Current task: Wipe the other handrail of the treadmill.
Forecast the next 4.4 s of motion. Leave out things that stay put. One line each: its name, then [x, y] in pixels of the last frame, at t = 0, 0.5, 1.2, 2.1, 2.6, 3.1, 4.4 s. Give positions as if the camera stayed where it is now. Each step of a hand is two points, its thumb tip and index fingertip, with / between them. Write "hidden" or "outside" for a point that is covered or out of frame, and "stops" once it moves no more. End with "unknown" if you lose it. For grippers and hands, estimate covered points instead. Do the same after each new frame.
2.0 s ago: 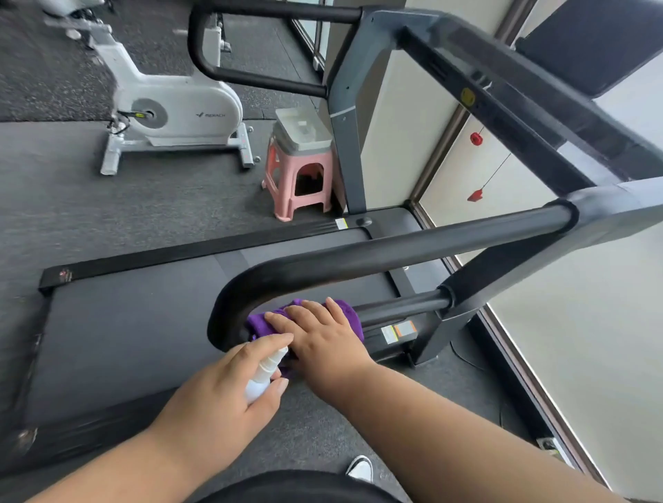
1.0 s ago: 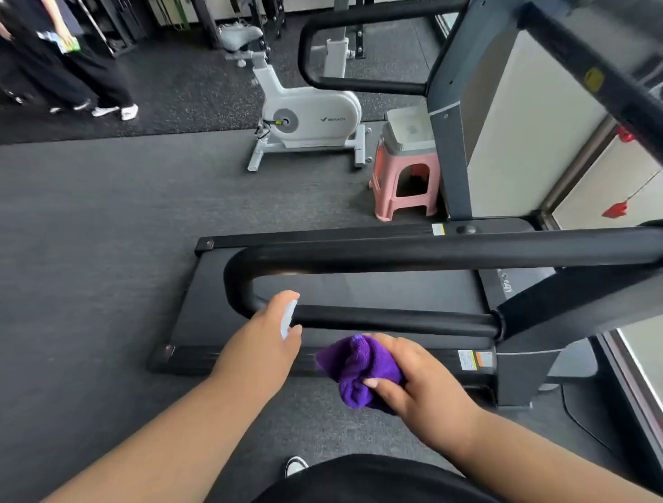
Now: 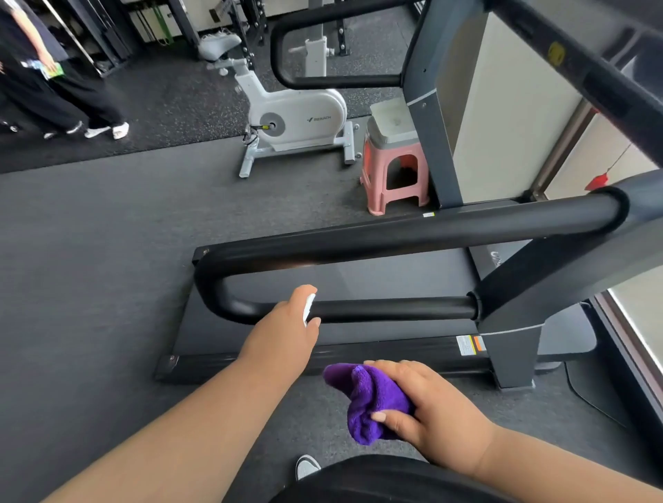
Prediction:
purple cleaning cloth: [369, 399] [420, 398] [469, 330] [377, 311] [403, 316] [262, 310] [234, 304]
small white spray bottle: [309, 308] [384, 302] [391, 294] [331, 342] [314, 346] [243, 361] [181, 359]
left hand: [314, 314]/[309, 288] [388, 308]/[388, 284] [403, 301]/[398, 263] [348, 350]/[335, 306] [332, 353]/[326, 311] [261, 370]/[253, 326] [200, 363]/[192, 323]
right hand: [371, 416]/[361, 364] [419, 411]/[418, 354] [466, 336]/[473, 298] [351, 319]/[347, 282] [386, 324]/[383, 291] [245, 334]/[243, 284] [215, 326]/[230, 297]

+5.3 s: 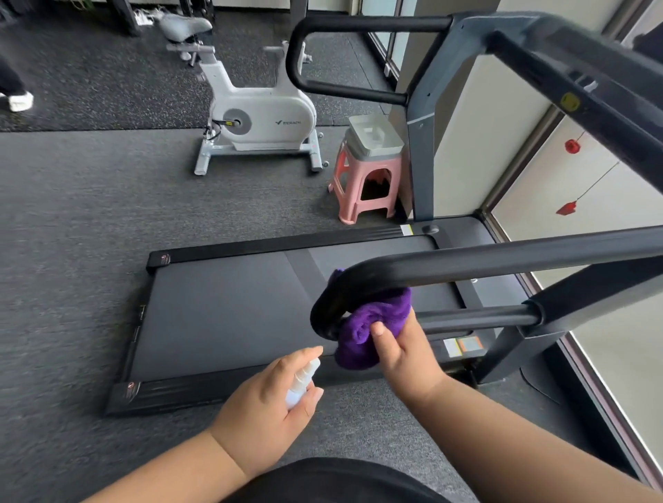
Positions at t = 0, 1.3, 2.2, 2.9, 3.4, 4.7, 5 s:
purple cleaning cloth: [371, 324] [461, 317] [395, 326] [565, 229] [410, 268] [366, 274] [370, 279]
small white spray bottle: [300, 384] [438, 381] [375, 393] [448, 336] [345, 301] [265, 310] [274, 319]
left hand: [318, 392]/[318, 346] [451, 396]/[460, 353] [391, 410]/[398, 356] [472, 358]/[481, 295] [382, 316]/[372, 258] [296, 322]/[287, 271] [301, 336]/[297, 280]
right hand: [366, 319]/[367, 295] [462, 330]/[452, 294] [393, 357]/[381, 316] [539, 251]/[558, 210] [361, 303]/[367, 247] [311, 339]/[313, 292] [354, 319]/[356, 255]

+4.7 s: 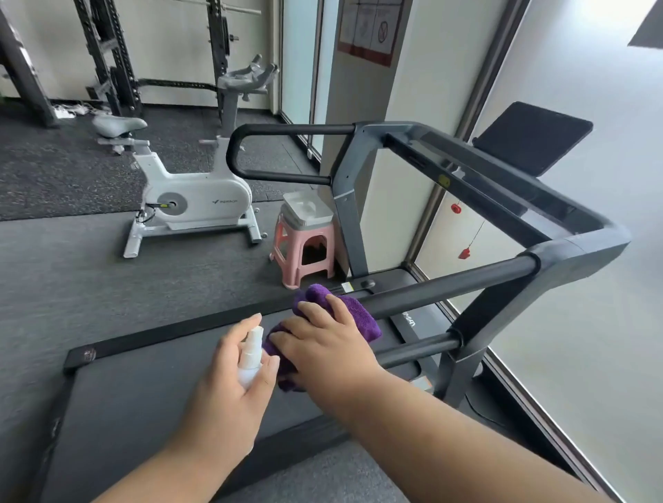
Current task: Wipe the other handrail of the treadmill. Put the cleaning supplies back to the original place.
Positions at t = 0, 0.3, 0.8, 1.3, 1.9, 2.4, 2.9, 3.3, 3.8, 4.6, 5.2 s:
purple cleaning cloth: [323, 322] [328, 324] [397, 301] [318, 331] [177, 398] [5, 422] outside outside outside [86, 108] [202, 116]
small white spray bottle: [250, 359] [260, 363] [252, 378] [238, 400] outside outside outside outside outside [96, 109] [213, 118]
left hand: [276, 365]/[265, 324] [283, 373]/[274, 330] [274, 390]/[268, 344] [257, 407]/[247, 365] outside/[47, 457] outside outside outside outside [90, 117]/[89, 84] [207, 120]/[210, 115]
right hand: [284, 386]/[281, 345] [319, 359]/[314, 306] [384, 325]/[380, 280] [301, 376]/[284, 352] [172, 412]/[180, 376] outside/[6, 388] outside outside outside [95, 106]/[94, 97] [200, 114]/[212, 111]

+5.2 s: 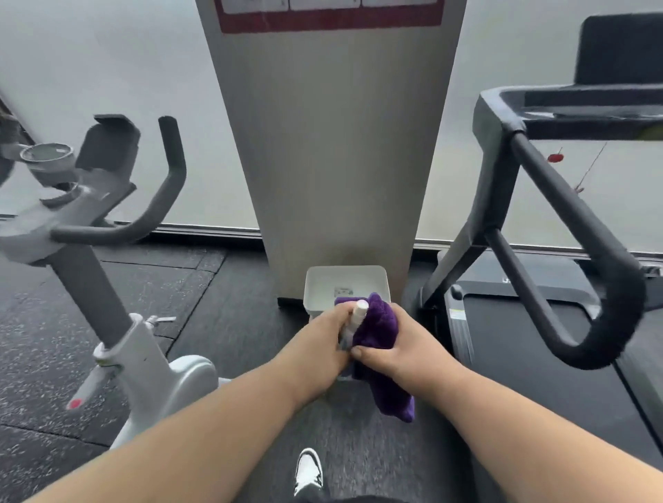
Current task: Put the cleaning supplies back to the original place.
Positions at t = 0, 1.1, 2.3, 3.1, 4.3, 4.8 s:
purple cleaning cloth: [381, 353] [342, 267] [347, 238] [453, 359] hidden hidden
small white spray bottle: [352, 327] [335, 261] [326, 221] hidden hidden hidden
left hand: [356, 348]/[373, 328] [331, 261]/[338, 255] [348, 231]/[350, 230] [455, 341]/[458, 340] unknown
right hand: [353, 356]/[359, 314] [335, 261]/[337, 259] [356, 222]/[350, 230] [465, 369]/[506, 363] unknown

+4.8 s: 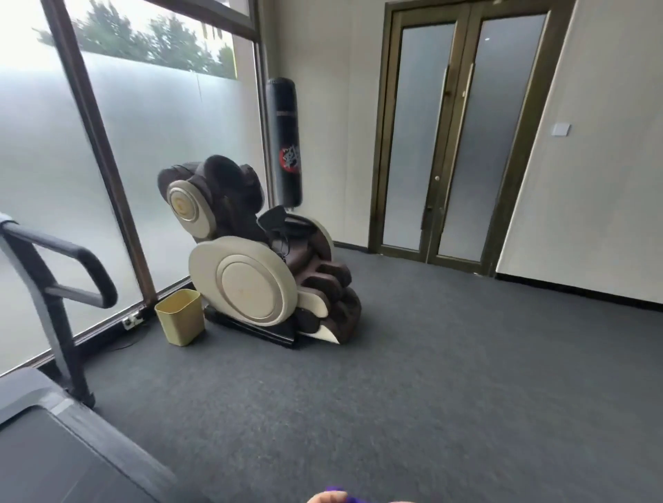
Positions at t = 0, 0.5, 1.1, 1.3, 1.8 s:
purple cleaning cloth: hidden hidden [258, 247] [239, 244] [195, 238]

